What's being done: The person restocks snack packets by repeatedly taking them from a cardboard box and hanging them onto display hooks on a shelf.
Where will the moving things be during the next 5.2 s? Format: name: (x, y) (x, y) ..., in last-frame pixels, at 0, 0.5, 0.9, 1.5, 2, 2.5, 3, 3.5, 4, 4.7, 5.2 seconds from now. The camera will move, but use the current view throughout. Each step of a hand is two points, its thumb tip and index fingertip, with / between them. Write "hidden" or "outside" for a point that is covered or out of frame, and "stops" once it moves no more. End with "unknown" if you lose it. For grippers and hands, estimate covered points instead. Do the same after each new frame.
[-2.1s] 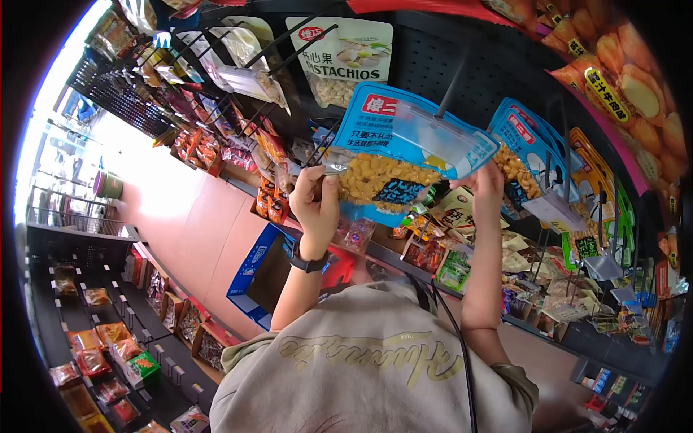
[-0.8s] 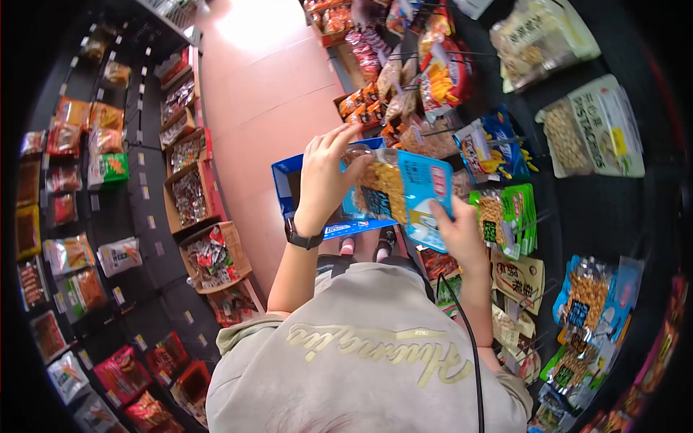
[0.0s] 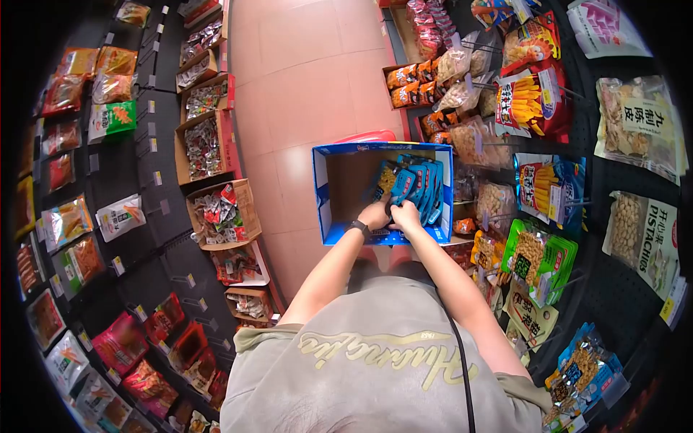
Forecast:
blue peanut snack packet: (394, 188) (419, 200) hidden hidden hidden hidden hidden hidden hidden hidden hidden
green peanut snack packet: (535, 260) (535, 260) (535, 260) (528, 269) (509, 266) (480, 257) (380, 186) (383, 185) (390, 192) (390, 192) hidden
left hand: (390, 211)/(390, 194) (412, 186)/(414, 180) (540, 248)/(555, 242) (549, 256)/(544, 252) (527, 251)/(520, 251) (496, 254)/(494, 247) (374, 202)/(360, 172) (376, 220)/(376, 198) (380, 212)/(380, 204) (529, 250)/(545, 238) (548, 254)/(555, 244)
right hand: (393, 205)/(392, 207) (484, 246)/(478, 239) (531, 306)/(536, 308) (539, 307)/(539, 304) (526, 301)/(525, 298) (500, 308)/(504, 296) (398, 202)/(395, 202) (376, 208)/(374, 212) (400, 213)/(399, 225) (520, 291)/(516, 287) (542, 300)/(543, 302)

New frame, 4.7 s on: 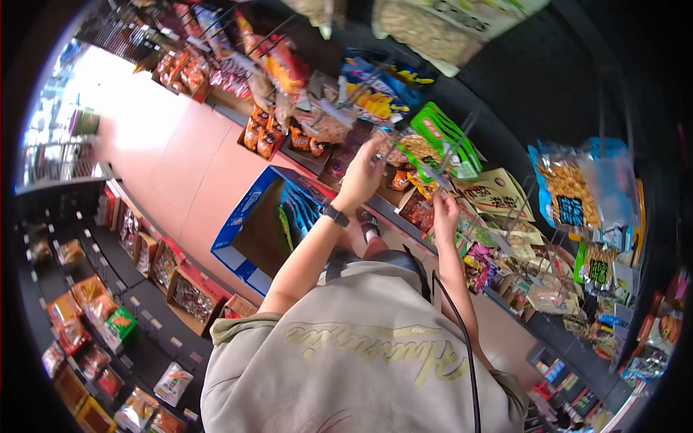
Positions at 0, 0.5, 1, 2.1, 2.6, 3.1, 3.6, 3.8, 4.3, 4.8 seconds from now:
green peanut snack packet: (427, 152) (433, 154) (428, 178) (276, 250) (263, 237) (272, 234) (275, 242) hidden hidden hidden
left hand: (382, 164)/(382, 139) (417, 141)/(415, 127) (414, 146)/(409, 150) (247, 248)/(245, 245) (270, 255)/(264, 243) (287, 257)/(283, 245) (268, 226)/(265, 216) (304, 193)/(303, 180) (416, 139)/(420, 114) (416, 133)/(412, 126)
right hand: (437, 194)/(434, 194) (466, 178)/(474, 177) (469, 185)/(472, 189) (318, 258)/(317, 252) (274, 246)/(280, 246) (284, 253)/(291, 257) (327, 216)/(330, 218) (393, 200)/(397, 199) (474, 176)/(475, 176) (468, 178)/(468, 181)

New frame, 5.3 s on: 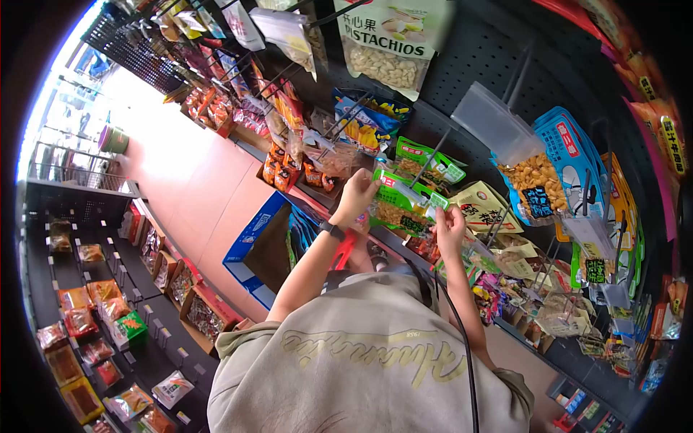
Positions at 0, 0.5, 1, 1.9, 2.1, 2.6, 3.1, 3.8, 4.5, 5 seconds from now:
green peanut snack packet: (406, 206) (358, 225) (268, 259) (284, 253) (289, 253) (288, 249) (290, 242) stops
green peanut snack packet: (427, 166) (427, 166) (427, 166) (427, 166) (427, 166) (427, 166) (427, 166) (425, 167) (408, 197) (397, 204)
left hand: (377, 182)/(371, 184) (326, 214)/(320, 215) (229, 252)/(223, 251) (267, 265)/(267, 261) (272, 266)/(271, 259) (281, 253)/(277, 249) (288, 232)/(285, 224) (401, 149)/(399, 128) (380, 180)/(380, 180) (365, 199)/(363, 201)
right hand: (438, 207)/(440, 215) (381, 240)/(385, 235) (278, 269)/(281, 262) (275, 265)/(281, 261) (288, 254)/(297, 249) (284, 248)/(284, 243) (332, 225)/(331, 222) (447, 186)/(448, 189) (440, 206)/(440, 213) (424, 212)/(424, 218)

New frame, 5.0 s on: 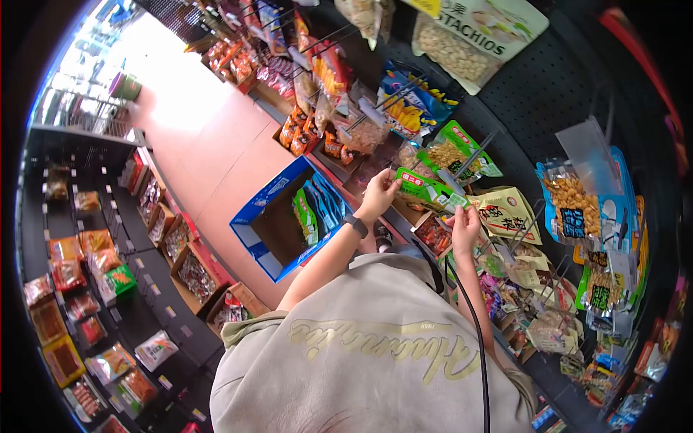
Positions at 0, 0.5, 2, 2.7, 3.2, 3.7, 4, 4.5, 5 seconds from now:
green peanut snack packet: (429, 193) (324, 197) (293, 217) hidden hidden hidden hidden hidden hidden
green peanut snack packet: (458, 155) (458, 155) (458, 155) (464, 157) (446, 177) (424, 201) (392, 206) (272, 229) (283, 215)
left hand: (400, 181)/(397, 182) (282, 185)/(283, 185) (285, 223)/(284, 214) (448, 144)/(448, 117) (445, 137)/(437, 138) (413, 168)/(406, 171) (372, 179)/(363, 182) (256, 203)/(245, 202) (268, 228)/(257, 207)
right hand: (458, 206)/(456, 212) (352, 218)/(354, 215) (312, 226)/(317, 225) (484, 184)/(495, 183) (483, 188)/(482, 187) (455, 211)/(455, 209) (430, 222)/(432, 219) (302, 234)/(299, 223) (281, 247)/(282, 234)

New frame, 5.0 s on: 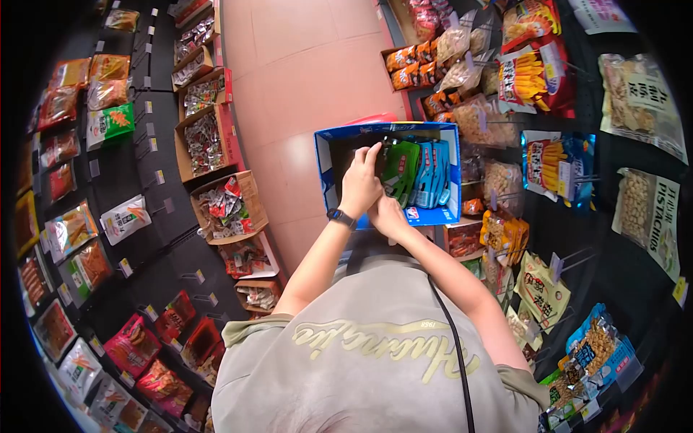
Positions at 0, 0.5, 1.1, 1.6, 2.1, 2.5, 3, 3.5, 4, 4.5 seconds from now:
blue peanut snack packet: hidden hidden (437, 188) (431, 179) (426, 178) (469, 202) (557, 316) (595, 328) (609, 329) (621, 312)
left hand: (371, 176)/(378, 145) (386, 169)/(386, 151) (448, 158)/(447, 133) (441, 157)/(438, 139) (430, 155)/(421, 141) (476, 181)/(455, 172) (600, 314)/(588, 307) (624, 349)/(625, 342) (636, 350)/(636, 344) (650, 332)/(651, 321)
right hand: (368, 202)/(374, 186) (380, 194)/(386, 189) (434, 201)/(450, 197) (432, 189)/(430, 190) (441, 203)/(440, 202) (504, 250)/(506, 249) (580, 348)/(579, 342) (613, 370)/(613, 363) (623, 376)/(623, 368) (636, 357)/(634, 349)

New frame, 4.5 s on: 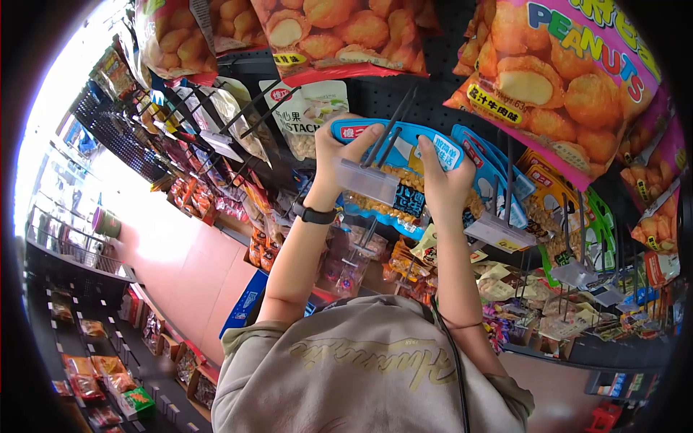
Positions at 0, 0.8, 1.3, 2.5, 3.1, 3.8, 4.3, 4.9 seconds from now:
blue peanut snack packet: (396, 173) (400, 152) stops
blue peanut snack packet: hidden hidden hidden (281, 300) (259, 294) (333, 256) (377, 211) (367, 199)
left hand: (379, 125)/(370, 128) (332, 174)/(317, 139) (265, 307)/(261, 303) (268, 296)/(264, 291) (242, 291)/(241, 289) (290, 233)/(288, 230) (338, 173)/(329, 168) (333, 154)/(321, 150)
right hand: (423, 140)/(424, 144) (415, 171)/(439, 152) (324, 275)/(319, 264) (293, 308)/(294, 308) (278, 301)/(279, 301) (369, 246)/(373, 243) (418, 200)/(424, 195) (412, 184)/(418, 179)

